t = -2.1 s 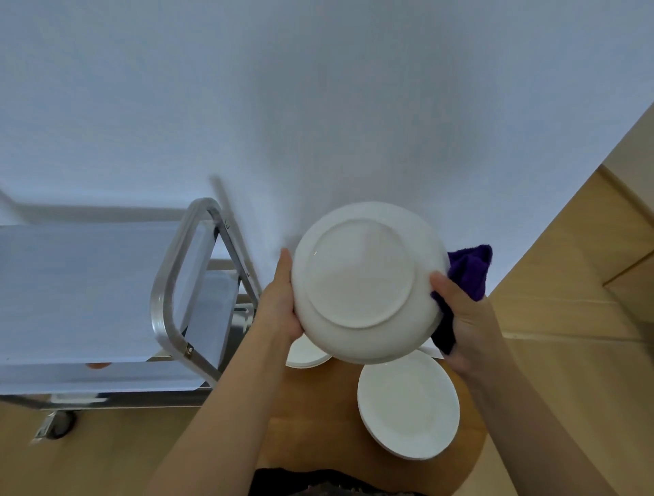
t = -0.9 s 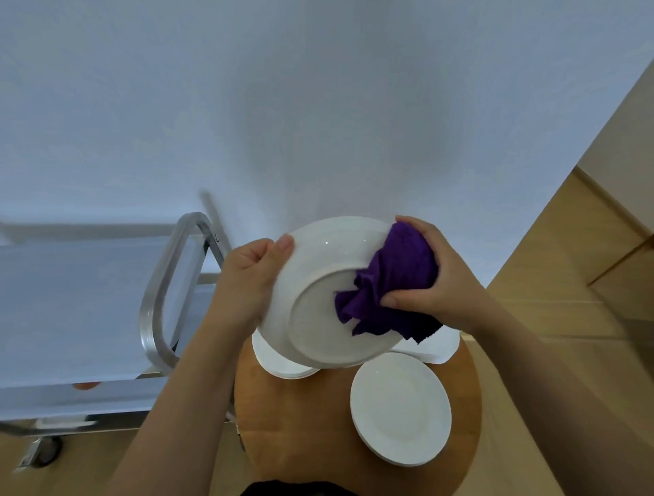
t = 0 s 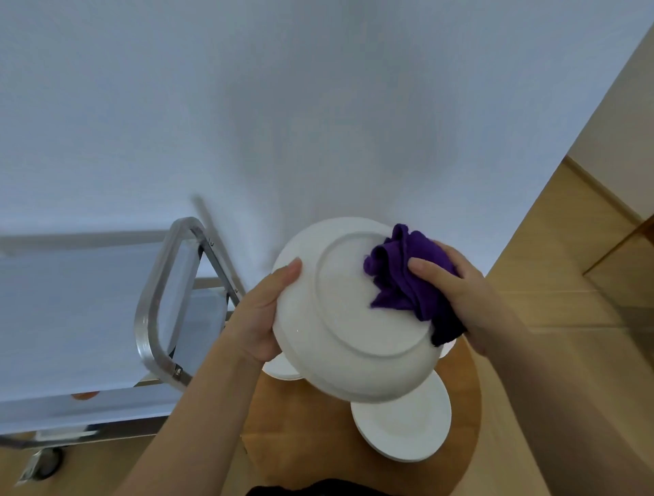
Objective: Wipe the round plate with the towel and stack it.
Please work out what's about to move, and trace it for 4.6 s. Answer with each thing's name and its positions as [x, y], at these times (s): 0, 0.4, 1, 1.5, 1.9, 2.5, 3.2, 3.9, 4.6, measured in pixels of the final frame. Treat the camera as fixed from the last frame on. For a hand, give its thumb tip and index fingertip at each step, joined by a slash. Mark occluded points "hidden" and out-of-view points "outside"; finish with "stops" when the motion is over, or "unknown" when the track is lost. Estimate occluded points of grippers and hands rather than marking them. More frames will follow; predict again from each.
purple towel: [411, 278] [387, 282] [339, 302] [351, 333] [355, 349] [382, 366] [455, 392] [434, 381] [333, 320]
round white plate: [358, 308] [339, 266] [308, 274] [283, 315] [291, 332] [283, 332] stops
round white plate: [404, 416] [404, 416] [404, 416] [404, 416] [404, 416] [404, 416] [398, 398] [402, 373] [362, 318]
left hand: [306, 259]/[332, 260] [322, 253]/[328, 241] [292, 252]/[297, 250] [303, 326]/[295, 314] [304, 362]/[313, 338] [342, 375]/[338, 363] [359, 396]/[356, 386] [357, 349]/[372, 360] [297, 303]/[317, 309]
right hand: [402, 261]/[410, 241] [401, 266]/[398, 262] [342, 296]/[346, 282] [355, 318]/[356, 328] [358, 334]/[358, 341] [386, 352]/[385, 357] [459, 376]/[453, 383] [436, 377]/[448, 377] [319, 336]/[306, 306]

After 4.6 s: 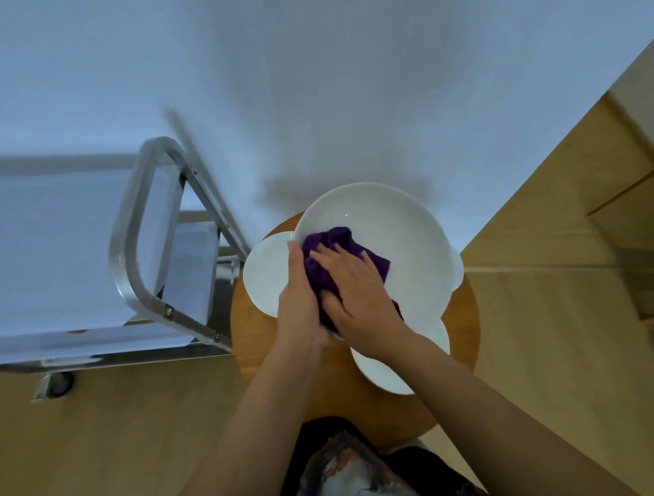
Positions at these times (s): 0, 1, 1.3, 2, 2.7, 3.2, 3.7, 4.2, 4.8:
purple towel: [340, 264] [352, 275] [388, 216] [363, 279] [463, 244] [350, 224] [368, 214] [414, 210] [423, 176]
round white plate: [374, 262] [401, 298] [376, 250] [359, 232] [369, 244] [356, 246] [344, 242] [353, 194] [357, 215]
left hand: [297, 244]/[320, 251] [332, 230]/[347, 246] [306, 205]/[328, 216] [289, 189]/[313, 199] [291, 220]/[318, 236] [309, 159]/[296, 217] [303, 157]/[289, 216] [248, 169]/[281, 201] [283, 151]/[320, 155]
right hand: [324, 283]/[308, 247] [336, 311]/[319, 272] [370, 248]/[372, 202] [364, 330]/[363, 285] [414, 259]/[411, 225] [360, 244]/[356, 185] [356, 257]/[360, 124] [390, 215]/[427, 185] [405, 174]/[428, 140]

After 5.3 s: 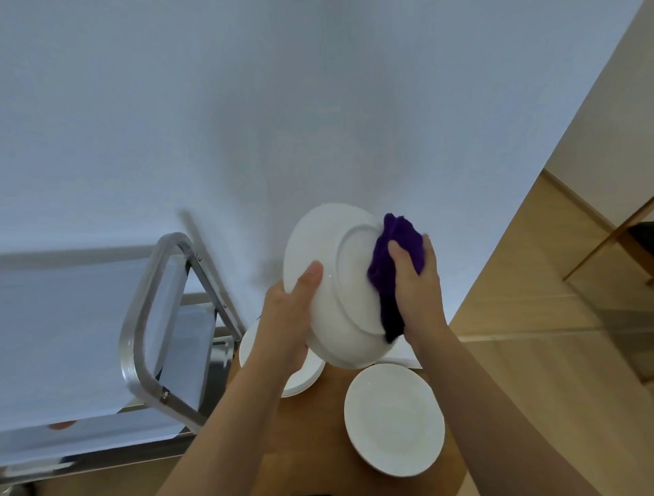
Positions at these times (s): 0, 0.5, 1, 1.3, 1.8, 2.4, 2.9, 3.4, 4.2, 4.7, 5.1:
purple towel: [392, 266] [318, 292] [385, 315] [395, 326] [330, 322] [329, 390] [330, 373] [348, 392] [430, 403] [440, 405] [453, 406]
round white plate: [342, 285] [323, 277] [317, 282] [319, 289] [309, 322] [287, 345] [279, 350] [282, 346] [278, 354] stops
round white plate: [393, 419] [393, 419] [393, 419] [393, 419] [393, 419] [393, 419] [393, 419] [393, 419] [392, 413] [391, 401] [389, 402]
left hand: [311, 260]/[317, 267] [279, 251]/[299, 265] [250, 263]/[279, 253] [248, 272]/[279, 262] [290, 284]/[304, 306] [257, 362]/[256, 350] [252, 363]/[249, 355] [257, 377]/[252, 375] [356, 428]/[350, 437] [354, 407]/[361, 416] [347, 393]/[355, 406]
right hand: [391, 243]/[415, 230] [305, 289]/[307, 261] [378, 316]/[387, 285] [402, 282]/[372, 287] [307, 343]/[320, 313] [322, 403]/[325, 383] [316, 388]/[330, 366] [330, 408]/[348, 382] [412, 419]/[427, 393] [421, 417]/[434, 396] [436, 401]/[443, 391]

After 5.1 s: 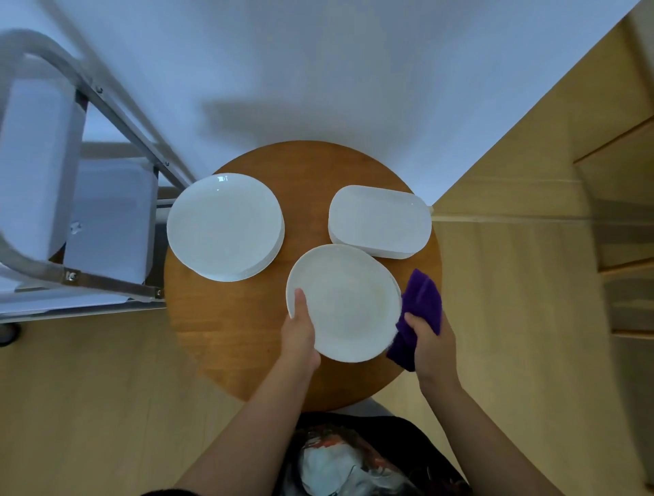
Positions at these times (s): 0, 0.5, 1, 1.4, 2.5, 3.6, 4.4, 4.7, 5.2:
purple towel: [418, 315] [347, 270] [274, 179] [213, 226] [203, 252] [236, 273] [395, 138] [82, 58] [268, 94]
round white plate: [343, 303] [301, 273] [283, 263] [275, 234] [272, 200] [250, 161] [172, 129] [161, 172] [130, 111]
left hand: [298, 286]/[307, 297] [221, 252]/[259, 245] [158, 215]/[215, 230] [134, 203]/[201, 209] [126, 92]/[227, 141] [108, 52]/[185, 115] outside/[69, 105] outside/[45, 93] outside
right hand: [399, 309]/[410, 297] [326, 261]/[398, 221] [216, 179]/[280, 97] [168, 261]/[137, 184] [178, 281]/[135, 172] [247, 316]/[217, 260] [362, 89]/[399, 54] [43, 148]/outside [203, 152]/outside

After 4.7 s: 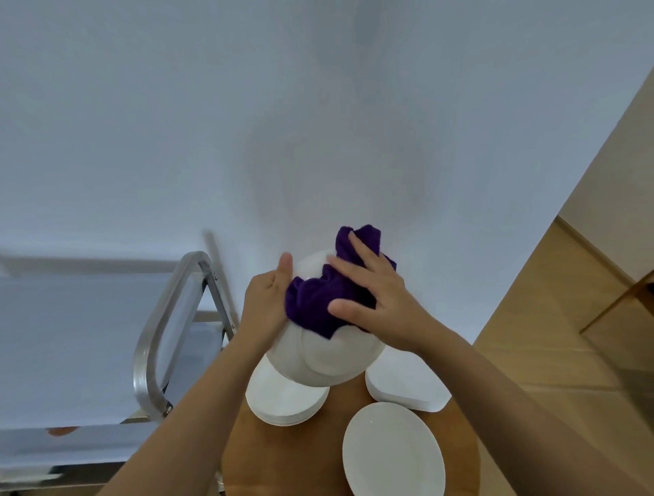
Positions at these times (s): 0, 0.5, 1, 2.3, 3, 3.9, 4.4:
purple towel: [332, 286] [373, 293] [378, 301] [391, 299] [341, 337] [358, 357] [355, 389]
round white plate: [327, 319] [324, 298] [331, 291] [349, 294] [317, 297] [311, 328] [303, 370]
left hand: [290, 251]/[286, 291] [257, 243]/[268, 279] [259, 272]/[289, 283] [341, 265]/[351, 276] [292, 270]/[303, 279] [344, 355]/[334, 318] [251, 384]/[249, 375]
right hand: [322, 308]/[323, 253] [353, 311]/[379, 229] [369, 295]/[398, 281] [393, 278]/[399, 275] [323, 363]/[333, 325] [328, 323]/[337, 317] [336, 370]/[352, 363]

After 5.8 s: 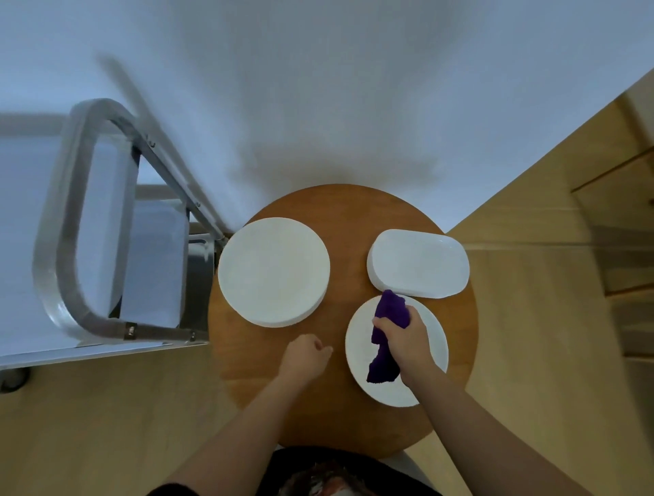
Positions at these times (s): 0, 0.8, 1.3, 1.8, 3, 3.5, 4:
purple towel: [388, 332] [442, 366] [463, 364] [427, 329] [439, 342] [385, 322] [431, 306]
round white plate: [395, 351] [397, 346] [402, 355] [411, 325] [397, 299] [438, 363] [419, 291]
left hand: [327, 344]/[319, 342] [348, 342]/[349, 351] [359, 331]/[364, 340] [340, 309]/[365, 313] [294, 241]/[327, 255] [353, 261]/[370, 286] [301, 228]/[339, 249]
right hand: [371, 321]/[393, 304] [428, 363]/[440, 340] [468, 367]/[472, 337] [416, 334]/[454, 306] [439, 335]/[443, 331] [381, 368]/[349, 319] [400, 347]/[391, 261]

